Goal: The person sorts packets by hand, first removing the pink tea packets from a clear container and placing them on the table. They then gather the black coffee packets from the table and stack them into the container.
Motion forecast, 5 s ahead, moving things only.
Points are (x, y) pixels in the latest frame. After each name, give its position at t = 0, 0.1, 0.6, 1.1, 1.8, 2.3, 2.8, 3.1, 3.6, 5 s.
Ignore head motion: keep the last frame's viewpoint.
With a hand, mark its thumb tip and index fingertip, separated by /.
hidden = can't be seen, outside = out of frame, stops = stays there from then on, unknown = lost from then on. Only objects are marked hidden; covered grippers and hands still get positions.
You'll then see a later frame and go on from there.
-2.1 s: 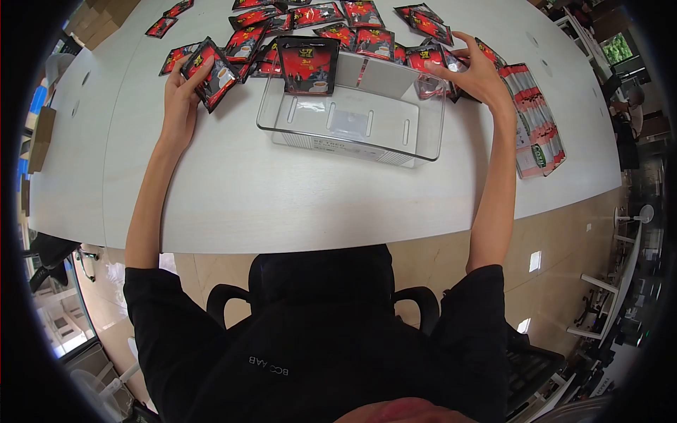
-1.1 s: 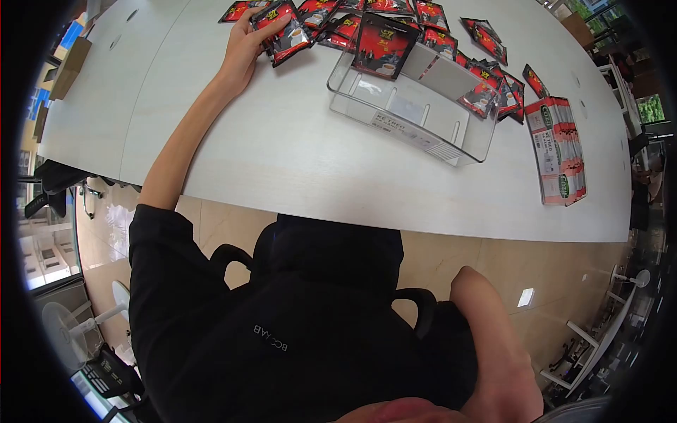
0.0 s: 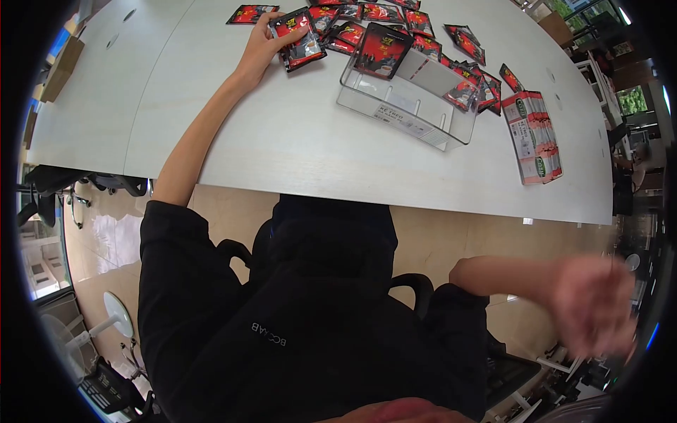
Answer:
bunch of black and red coffee packets: (474, 88) (474, 88) (472, 85) (491, 71) (496, 61) (482, 83) (482, 74) (485, 77) (487, 68) (496, 79)
black and red coffee packet: hidden hidden hidden hidden hidden (448, 78) (442, 64) (443, 68) (449, 64) (443, 61)
right hand: (611, 343)/(600, 334) (624, 161)/(623, 149) (463, 87)/(482, 64) (495, 65)/(508, 59) (497, 62)/(507, 50) (475, 93)/(476, 66) (479, 88)/(483, 64) (483, 87)/(486, 60) (489, 76)/(494, 58) (502, 89)/(505, 69)

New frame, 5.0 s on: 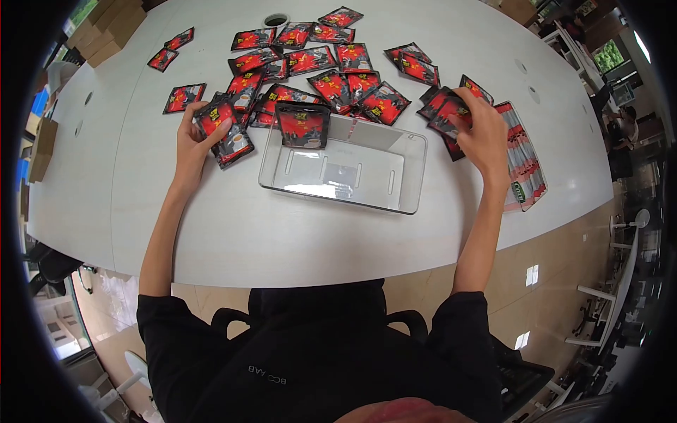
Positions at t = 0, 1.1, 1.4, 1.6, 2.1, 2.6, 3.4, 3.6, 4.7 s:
bunch of black and red coffee packets: (223, 131) (278, 121) (280, 126) (291, 139) (305, 136) (295, 163) (285, 162) (281, 161) (288, 153)
bunch of black and red coffee packets: (447, 112) (335, 108) (335, 109) (348, 130) (361, 125) (341, 144) (323, 163) (320, 167) (332, 167)
left hand: (228, 123)/(216, 106) (287, 159)/(269, 117) (281, 149)/(264, 128) (282, 156)/(269, 139) (284, 161)/(273, 124) (288, 151)/(273, 119) (297, 170)/(275, 120) (299, 171)/(273, 122) (303, 175)/(280, 136)
right hand: (459, 118)/(459, 93) (331, 122)/(321, 80) (331, 120)/(318, 77) (342, 136)/(325, 80) (365, 127)/(339, 82) (334, 137)/(322, 106) (331, 151)/(326, 121) (330, 154)/(323, 121) (348, 171)/(335, 120)

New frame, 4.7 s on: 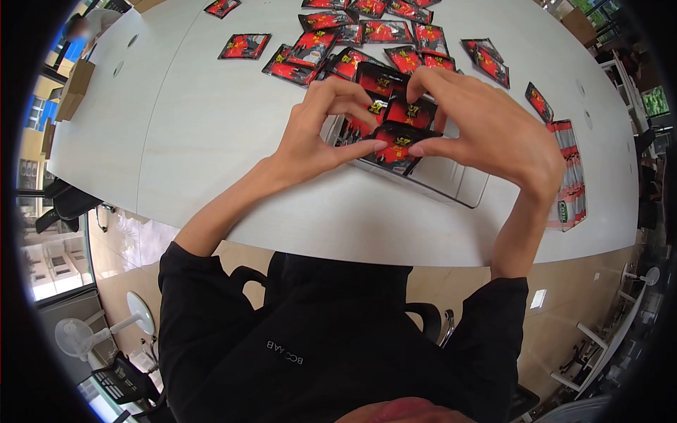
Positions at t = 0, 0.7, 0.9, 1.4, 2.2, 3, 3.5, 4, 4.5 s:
bunch of black and red coffee packets: (400, 143) (402, 149) (399, 149) (388, 144) (362, 118) (375, 121) stops
black and red coffee packet: hidden hidden hidden hidden hidden (449, 88) (465, 106) (476, 120) (482, 119)
left hand: (375, 144)/(361, 98) (355, 96)/(358, 83) (357, 104)/(360, 84) (352, 105)/(354, 81) (338, 72)/(336, 69) (306, 61)/(308, 63) (317, 68)/(314, 72) (323, 74)/(317, 79) (322, 75)/(317, 79)
right hand: (426, 151)/(424, 95) (425, 142)/(417, 113) (425, 135)/(415, 112) (413, 135)/(408, 109) (384, 93)/(381, 70) (447, 106)/(455, 62) (454, 120)/(468, 98) (476, 128)/(484, 107) (484, 122)/(489, 110)

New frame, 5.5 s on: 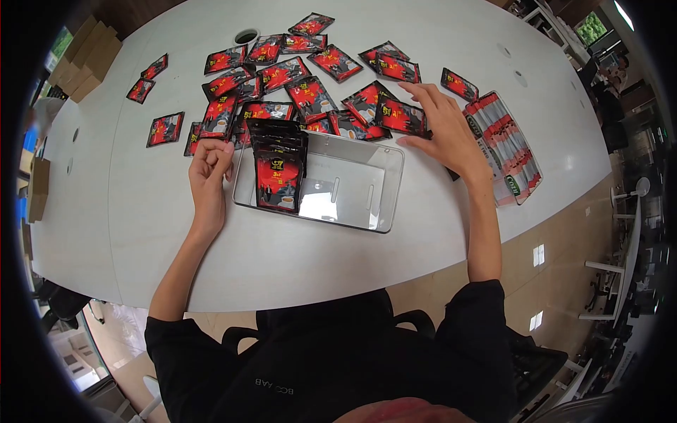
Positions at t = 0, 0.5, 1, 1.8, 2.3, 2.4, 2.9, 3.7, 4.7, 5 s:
black and red coffee packet: (401, 116) (382, 116) (379, 131) (396, 124) (398, 130) (399, 129) (412, 112) (415, 109) (405, 127) (404, 123)
black and red coffee packet: (368, 103) (368, 103) (374, 101) (400, 154) (404, 138) (404, 138) (404, 138) (404, 138) (404, 138) (398, 146)
right hand: (407, 138)/(407, 86) (394, 130)/(390, 96) (388, 142)/(381, 111) (396, 135)/(390, 107) (392, 140)/(387, 112) (394, 137)/(391, 110) (420, 108)/(413, 81) (429, 94)/(423, 78) (399, 127)/(411, 91) (404, 142)/(409, 90)

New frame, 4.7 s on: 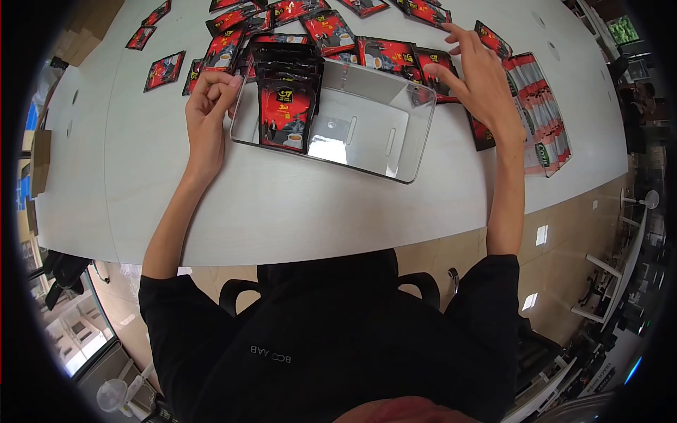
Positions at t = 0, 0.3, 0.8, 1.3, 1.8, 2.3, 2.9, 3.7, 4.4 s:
black and red coffee packet: (436, 70) (436, 65) (439, 81) (426, 77) (429, 69) (429, 65) (425, 25) (391, 47) (292, 89)
black and red coffee packet: (436, 89) (428, 88) hidden hidden hidden hidden hidden (357, 47) hidden
right hand: (429, 69)/(445, 33) (433, 86)/(443, 31) (444, 115)/(433, 50) (426, 109)/(423, 52) (430, 93)/(420, 48) (420, 79)/(427, 39) (427, 15)/(430, 11) (388, 42)/(396, 32) (281, 91)/(277, 56)

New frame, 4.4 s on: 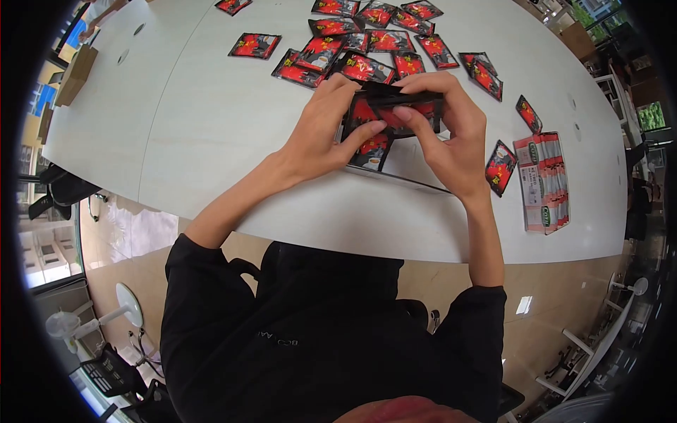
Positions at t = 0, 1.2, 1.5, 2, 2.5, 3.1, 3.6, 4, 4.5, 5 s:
black and red coffee packet: (402, 114) (367, 146) (370, 154) (373, 152) (363, 150) (364, 152) hidden hidden hidden hidden
black and red coffee packet: (500, 167) (500, 167) (499, 166) (493, 186) (467, 162) (352, 105) (343, 145) (376, 127) (366, 147) (360, 154)
left hand: (377, 130)/(373, 89) (360, 124)/(360, 110) (368, 140)/(364, 110) (355, 148)/(340, 113) (351, 134)/(367, 116) (349, 137)/(327, 107) (324, 142)/(312, 129) (361, 158)/(340, 117) (358, 146)/(347, 128) (349, 132)/(348, 126)
right hand: (399, 114)/(408, 90) (437, 110)/(436, 80) (491, 172)/(496, 132) (486, 188)/(496, 149) (481, 147)/(508, 116) (387, 80)/(379, 52) (352, 150)/(332, 101) (383, 134)/(391, 102) (384, 143)/(397, 119) (373, 162)/(376, 141)

